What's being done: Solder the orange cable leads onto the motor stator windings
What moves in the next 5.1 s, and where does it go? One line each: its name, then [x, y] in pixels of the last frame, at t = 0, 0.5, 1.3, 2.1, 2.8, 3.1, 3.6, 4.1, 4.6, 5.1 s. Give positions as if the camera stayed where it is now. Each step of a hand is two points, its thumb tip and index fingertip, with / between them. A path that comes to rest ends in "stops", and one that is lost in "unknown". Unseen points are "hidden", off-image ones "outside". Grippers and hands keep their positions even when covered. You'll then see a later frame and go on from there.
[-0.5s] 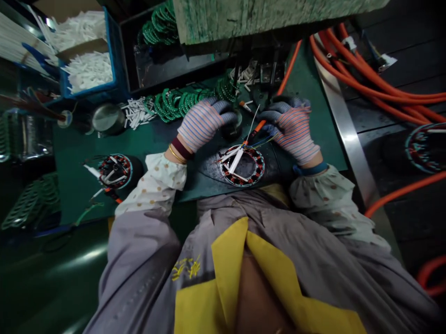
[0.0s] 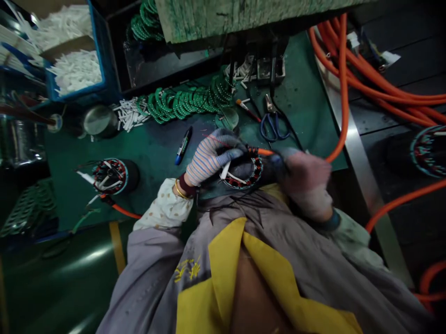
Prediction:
motor stator with orange cable: [242, 170] [240, 168] [241, 168] [238, 169] [238, 166] [243, 166] [241, 169] [234, 166] stops
black soldering iron: [274, 58] [274, 58] [274, 58] [274, 58] [274, 58] [269, 93] [263, 143] [254, 145] [257, 146] [257, 154]
small red-handled brush: [247, 110] [247, 110] [247, 110] [240, 107] [247, 114] [241, 117] stops
left hand: [244, 152]/[241, 151] [220, 116]/[225, 118] [231, 119]/[222, 120] [224, 115]/[219, 114] [228, 124]/[224, 119] [252, 139]/[244, 143] [247, 129]/[236, 134] [234, 124]/[225, 132] [236, 127]/[224, 130] [228, 139]/[222, 136]
right hand: [271, 159]/[269, 163] [228, 136]/[230, 145] [228, 130]/[233, 143] [229, 115]/[234, 110] [248, 132]/[249, 125] unknown

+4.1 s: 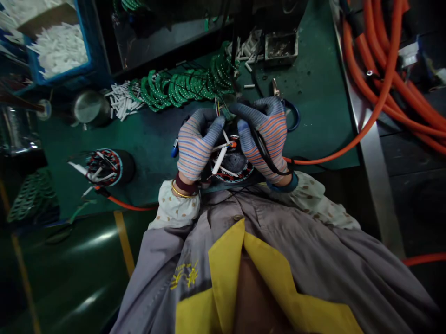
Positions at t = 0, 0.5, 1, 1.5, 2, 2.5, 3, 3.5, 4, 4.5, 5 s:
black soldering iron: [255, 137] [259, 139] [257, 150] [260, 151] [265, 150] [263, 137] [261, 147] [262, 146] [255, 137] [258, 144] [264, 134]
left hand: [232, 114]/[223, 122] [235, 117]/[222, 120] [227, 131]/[220, 127] [226, 129]/[218, 127] [228, 128]/[215, 127] [228, 127]/[216, 125] [230, 120]/[216, 123] [229, 126]/[214, 126] [227, 119]/[216, 123] [225, 121]/[216, 123] [221, 119]/[216, 120]
right hand: [234, 121]/[223, 108] [237, 129]/[237, 119] [256, 165]/[248, 156] [253, 166]/[243, 157] [254, 163]/[245, 153] [245, 137]/[238, 128] [252, 161]/[244, 149] [257, 162]/[244, 153] [230, 124]/[227, 112] [253, 161]/[244, 152] [248, 134]/[240, 127]

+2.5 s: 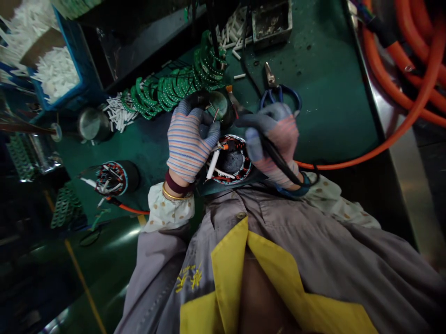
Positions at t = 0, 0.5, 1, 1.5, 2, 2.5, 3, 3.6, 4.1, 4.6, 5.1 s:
black soldering iron: [256, 135] [253, 147] [249, 150] [249, 135] [246, 147] [255, 133] [256, 138] [250, 144] [245, 129] [247, 123] [249, 135]
left hand: [220, 126]/[209, 126] [220, 120]/[208, 125] [221, 126]/[206, 128] [217, 119]/[207, 125] [215, 121]/[207, 125] [213, 120]/[207, 122] [215, 116]/[207, 121] [211, 117]/[207, 122] [215, 113]/[208, 118] stops
right hand: [238, 136]/[231, 127] [246, 163]/[240, 148] [249, 165]/[236, 156] [222, 124]/[218, 110] [245, 165]/[238, 152] [239, 134]/[232, 125] [244, 142]/[233, 136] [238, 160]/[235, 149] [224, 117]/[218, 107] [226, 113]/[215, 106] unknown

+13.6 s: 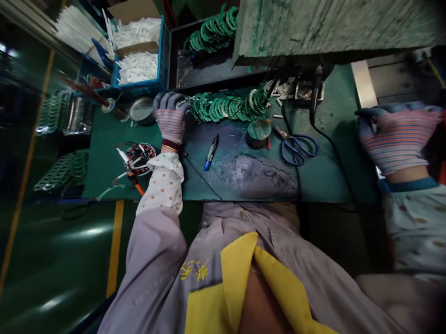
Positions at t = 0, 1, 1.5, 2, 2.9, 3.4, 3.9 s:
left hand: [185, 116]/[188, 109] [252, 126]/[259, 125] [194, 125]/[196, 117] [166, 119]/[169, 113] [170, 113]/[171, 114] unknown

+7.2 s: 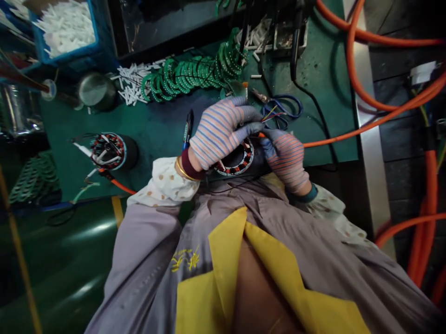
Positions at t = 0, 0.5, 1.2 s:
left hand: [258, 126]/[257, 123] [209, 89]/[229, 103] [224, 106]/[223, 105]
right hand: [262, 138]/[255, 134] [229, 125]/[235, 129] [233, 115]/[232, 120]

